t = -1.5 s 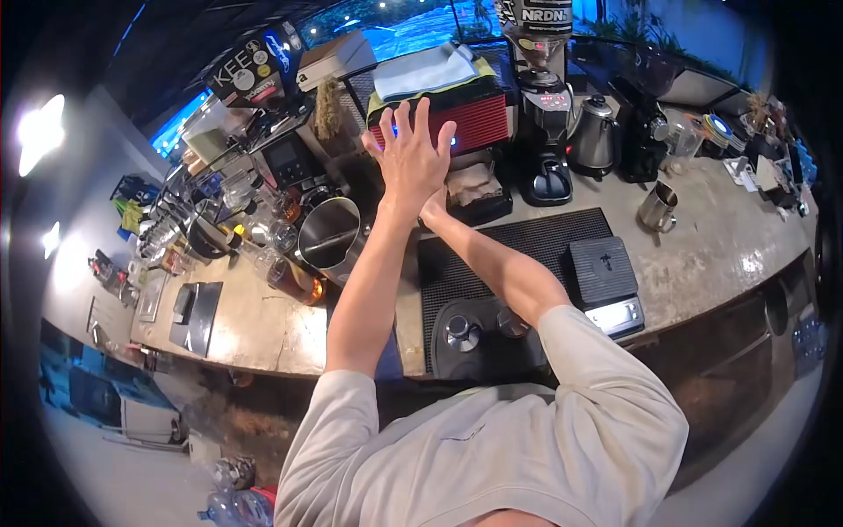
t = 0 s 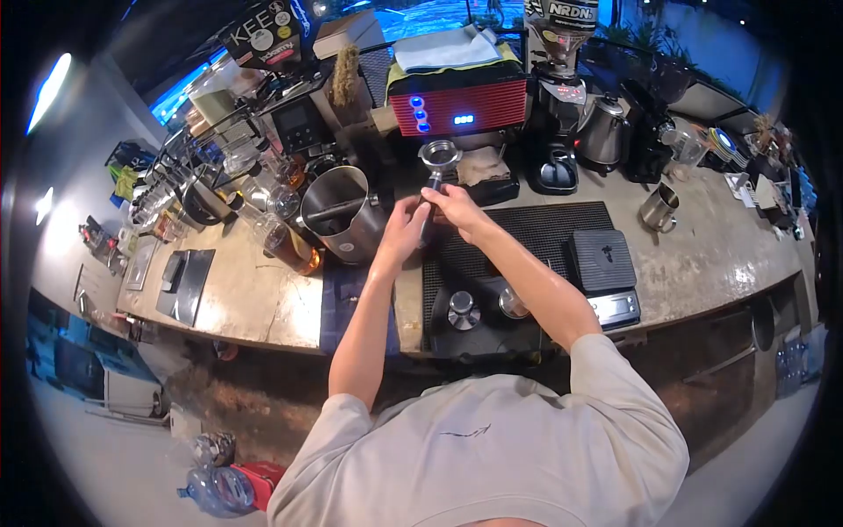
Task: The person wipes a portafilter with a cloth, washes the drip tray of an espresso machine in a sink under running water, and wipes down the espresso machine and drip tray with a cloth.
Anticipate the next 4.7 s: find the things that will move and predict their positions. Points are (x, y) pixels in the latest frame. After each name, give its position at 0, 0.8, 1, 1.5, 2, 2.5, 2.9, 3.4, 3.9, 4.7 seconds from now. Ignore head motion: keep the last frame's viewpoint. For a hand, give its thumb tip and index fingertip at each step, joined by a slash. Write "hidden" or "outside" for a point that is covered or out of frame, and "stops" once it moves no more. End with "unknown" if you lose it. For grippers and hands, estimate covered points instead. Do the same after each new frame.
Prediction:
portafilter with black handle: (437, 169) (441, 167) (442, 167) (445, 166) (453, 166) (466, 168) stops
left hand: (426, 208)/(417, 202) (460, 95)/(446, 75) (453, 104)/(445, 76) (421, 114)/(423, 78) (432, 130)/(426, 80) (427, 125)/(422, 84) (428, 119)/(427, 83) (426, 117)/(425, 84) (424, 151)/(409, 119) (366, 340)/(350, 324)
right hand: (423, 193)/(424, 201) (427, 151)/(435, 165) (432, 151)/(435, 164) (446, 162)/(442, 167) (446, 175)/(448, 171) (454, 220)/(481, 185) (558, 338)/(544, 294) (606, 351)/(596, 307) (683, 255)/(686, 241) (664, 205)/(668, 203)

